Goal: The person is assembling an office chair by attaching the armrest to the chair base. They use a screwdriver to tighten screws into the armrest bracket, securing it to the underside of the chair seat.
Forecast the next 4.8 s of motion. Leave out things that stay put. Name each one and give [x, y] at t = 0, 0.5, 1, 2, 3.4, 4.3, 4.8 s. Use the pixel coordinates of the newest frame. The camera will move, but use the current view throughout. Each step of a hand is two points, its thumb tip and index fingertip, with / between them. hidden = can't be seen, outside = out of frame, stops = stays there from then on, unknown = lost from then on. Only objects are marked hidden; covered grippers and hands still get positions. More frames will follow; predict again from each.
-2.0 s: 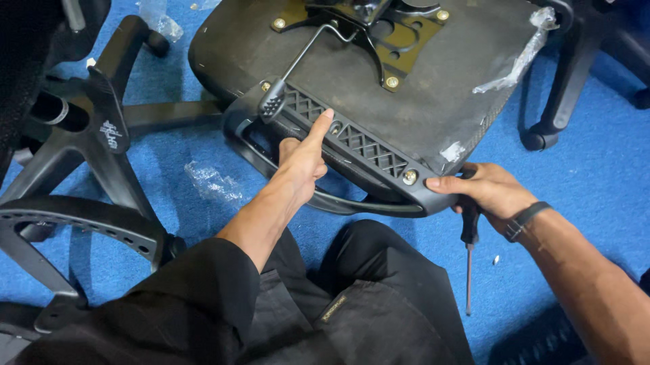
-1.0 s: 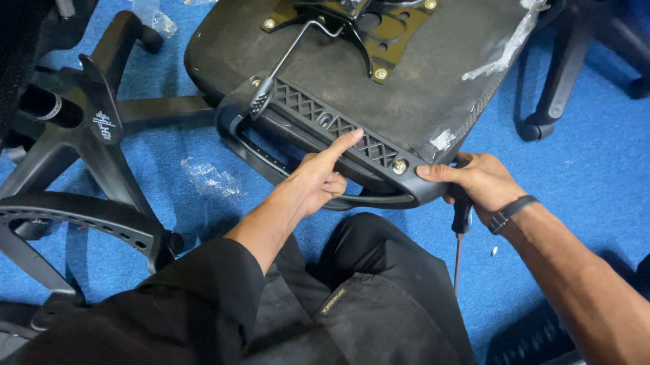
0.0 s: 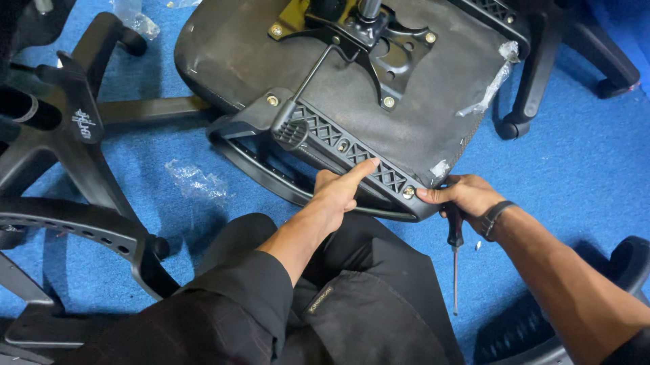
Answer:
black-handled screwdriver: [455, 239] [446, 183] [497, 209] [499, 154] [538, 136] [510, 132] [478, 125]
black office chair seat with metal mechanism: [345, 77] [372, 77] stops
brass screw: [408, 192] [411, 191] [415, 193] [427, 201] [434, 205] [429, 206] [424, 208]
left hand: [376, 163]/[365, 176] [375, 158]/[351, 177] [375, 157]/[352, 176] [373, 152]/[347, 169] stops
right hand: [417, 192]/[426, 199] [417, 195]/[425, 170] [412, 193]/[414, 186] [488, 137]/[549, 61] [526, 117]/outside [498, 96]/[587, 5] [477, 104]/outside

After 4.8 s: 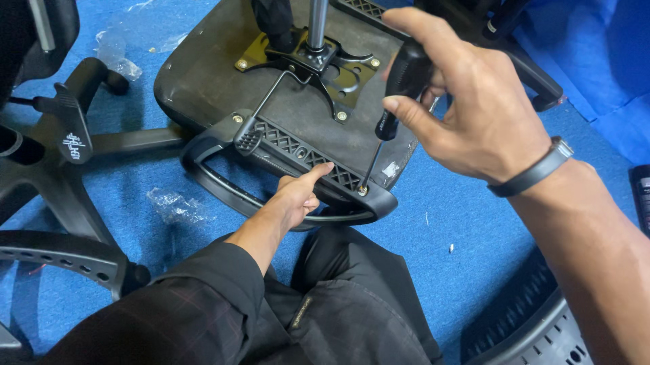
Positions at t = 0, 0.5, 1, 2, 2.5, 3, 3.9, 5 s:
right hand: [390, 103]/[392, 13] [399, 100]/[409, 19] [373, 100]/[416, 47] [396, 117]/[385, 53] [386, 111]/[400, 45] [383, 109]/[402, 38] [384, 93]/[379, 10] [371, 116]/[389, 40]

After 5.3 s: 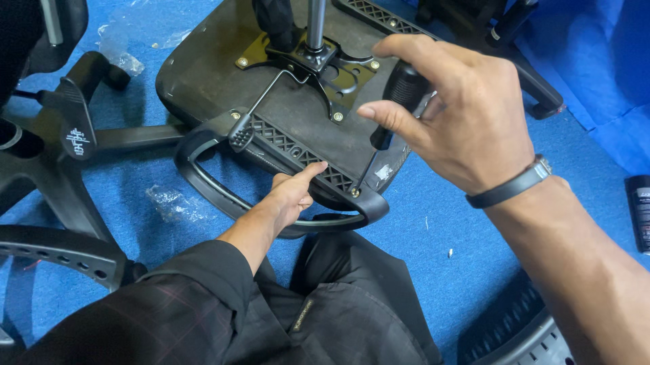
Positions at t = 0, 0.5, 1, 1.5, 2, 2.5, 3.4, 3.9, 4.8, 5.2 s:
black-handled screwdriver: [386, 130] [388, 129] [404, 126] [398, 130] [395, 135] [390, 139] [382, 140] [377, 144] [381, 136] [380, 136]
right hand: [367, 118]/[386, 51] [392, 106]/[390, 35] [427, 102]/[421, 36] [414, 110]/[409, 45] [404, 119]/[398, 57] [383, 134]/[393, 67] [374, 128]/[370, 66] [365, 135]/[368, 75] [374, 126]/[370, 53] [372, 124]/[373, 49]

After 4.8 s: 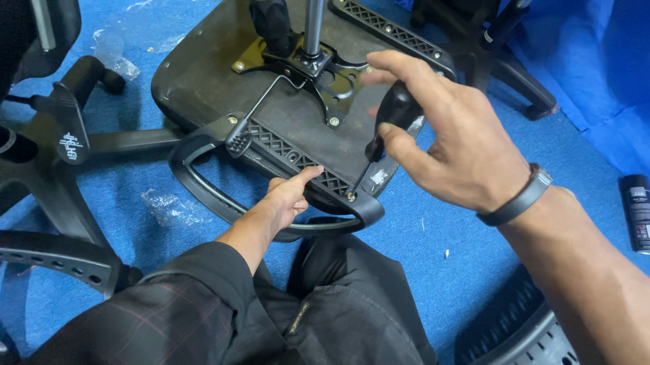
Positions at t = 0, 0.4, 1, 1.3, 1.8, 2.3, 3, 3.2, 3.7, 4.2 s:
right hand: [372, 131]/[369, 59] [371, 130]/[371, 55] [365, 125]/[378, 65] [368, 133]/[375, 60] [368, 132]/[366, 58] [364, 128]/[373, 66] [360, 134]/[374, 71] [360, 138]/[372, 73] [366, 130]/[372, 67] [358, 138]/[358, 75]

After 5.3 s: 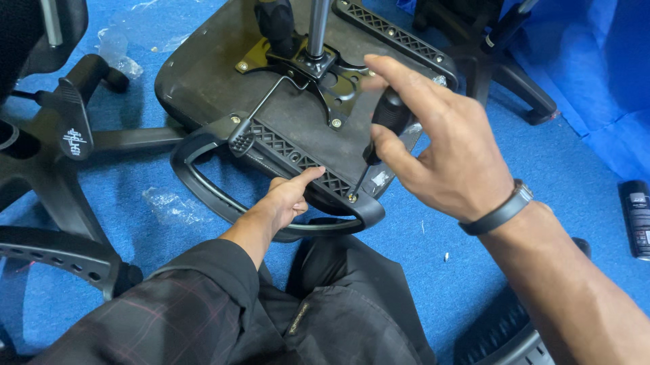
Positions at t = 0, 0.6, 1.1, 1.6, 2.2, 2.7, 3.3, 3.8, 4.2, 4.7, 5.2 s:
black-handled screwdriver: [377, 145] [377, 145] [375, 143] [378, 147] [379, 145] [380, 145] [392, 145] [382, 145] [383, 143] [370, 145] [382, 142]
right hand: [364, 136]/[368, 65] [364, 133]/[379, 69] [366, 134]/[372, 72] [364, 140]/[370, 74] [369, 136]/[369, 59] [361, 141]/[377, 70] [384, 136]/[398, 71] [367, 142]/[380, 75] [372, 127]/[383, 69] [362, 140]/[356, 81] [372, 127]/[380, 66]

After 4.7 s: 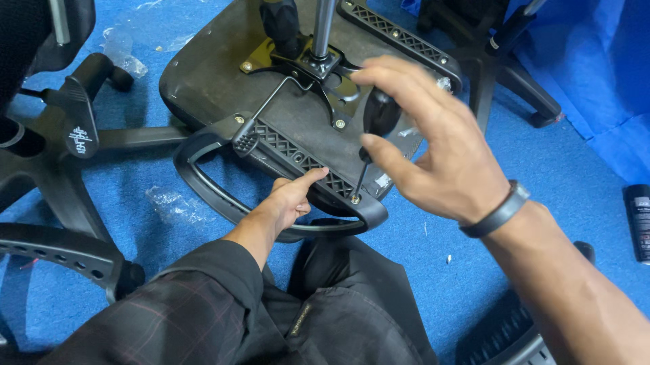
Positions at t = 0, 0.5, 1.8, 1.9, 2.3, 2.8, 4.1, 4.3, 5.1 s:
black-handled screwdriver: [371, 144] [383, 141] [373, 141] [374, 141] [375, 142] [386, 139] [377, 145] [379, 145] [370, 147]
right hand: [362, 139]/[357, 80] [373, 127]/[381, 65] [362, 135]/[366, 68] [355, 133]/[375, 70] [359, 136]/[376, 77] [368, 118]/[403, 68] [375, 133]/[380, 77] [376, 132]/[369, 77] [356, 138]/[368, 85]

